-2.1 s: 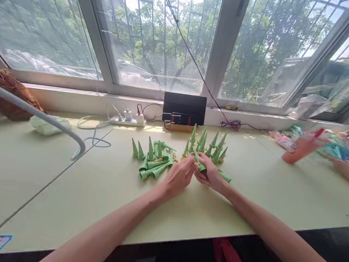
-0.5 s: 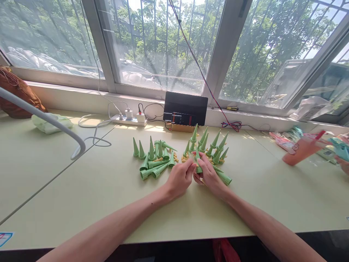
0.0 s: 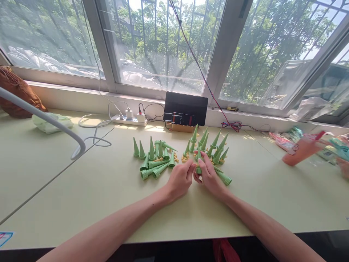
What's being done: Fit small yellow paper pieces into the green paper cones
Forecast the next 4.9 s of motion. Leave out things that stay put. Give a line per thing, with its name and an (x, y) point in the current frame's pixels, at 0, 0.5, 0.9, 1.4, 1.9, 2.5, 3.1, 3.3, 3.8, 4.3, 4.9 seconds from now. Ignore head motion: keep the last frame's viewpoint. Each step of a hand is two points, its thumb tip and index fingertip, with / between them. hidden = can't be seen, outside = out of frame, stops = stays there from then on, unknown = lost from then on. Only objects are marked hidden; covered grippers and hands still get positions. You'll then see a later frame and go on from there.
right hand: (199, 159)/(193, 154) (197, 161)/(194, 153) (197, 166)/(194, 154) (199, 158)/(194, 153) (197, 158)/(190, 156) (196, 161)/(192, 160) (196, 162)/(192, 161) (196, 161)/(191, 161) (197, 161)/(190, 158) (197, 161)/(191, 155) (197, 161)/(193, 153)

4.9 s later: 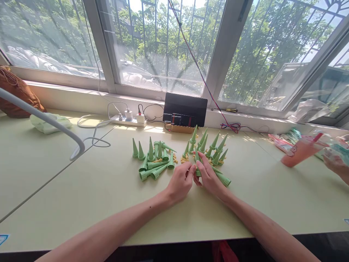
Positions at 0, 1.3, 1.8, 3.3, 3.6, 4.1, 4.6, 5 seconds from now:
right hand: (196, 163)/(192, 154) (197, 165)/(195, 152) (196, 164)/(194, 153) (194, 160)/(204, 179) (194, 160)/(198, 176) (196, 161)/(188, 157) (197, 161)/(193, 154) (197, 163)/(195, 153)

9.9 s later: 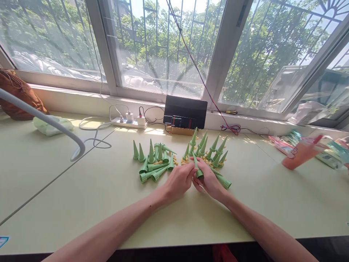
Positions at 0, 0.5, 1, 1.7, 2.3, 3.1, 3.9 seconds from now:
left hand: (195, 169)/(191, 177) (196, 166)/(189, 176) (197, 163)/(190, 174) (194, 170)/(196, 170) (189, 170)/(193, 174) stops
right hand: (197, 163)/(190, 159) (197, 163)/(193, 155) (196, 162)/(192, 157) (201, 157)/(192, 157) (198, 162)/(190, 159) (199, 161)/(196, 154) (197, 162)/(191, 162)

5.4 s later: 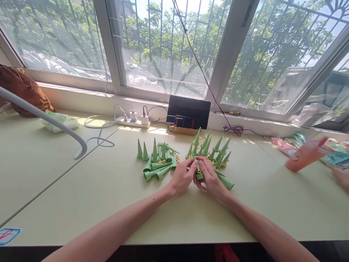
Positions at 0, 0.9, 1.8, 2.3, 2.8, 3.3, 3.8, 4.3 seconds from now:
green paper cone: (198, 171) (189, 163) (187, 173) stops
left hand: (199, 162)/(197, 170) (193, 163)/(190, 167) (184, 160)/(186, 160) (186, 159)/(187, 158) (190, 164)/(191, 164) (190, 164)/(193, 165) (191, 167)/(193, 169) (189, 162)/(192, 162)
right hand: (200, 162)/(194, 161) (204, 167)/(199, 165) (193, 172)/(188, 174) (194, 163)/(194, 167) (197, 166)/(191, 167) (196, 166)/(191, 166) (195, 167)/(191, 168) (194, 167)/(193, 171)

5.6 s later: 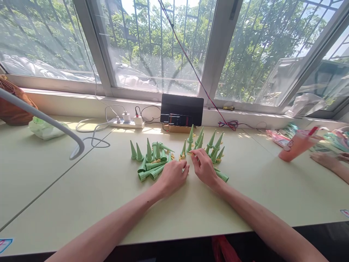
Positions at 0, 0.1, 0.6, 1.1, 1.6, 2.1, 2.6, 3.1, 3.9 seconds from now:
left hand: (187, 165)/(183, 173) (188, 166)/(183, 173) (189, 167)/(184, 173) (188, 166)/(188, 162) (186, 159)/(187, 152) (184, 158)/(187, 152) (184, 157)/(185, 150) (185, 159)/(187, 152) (185, 162)/(188, 153)

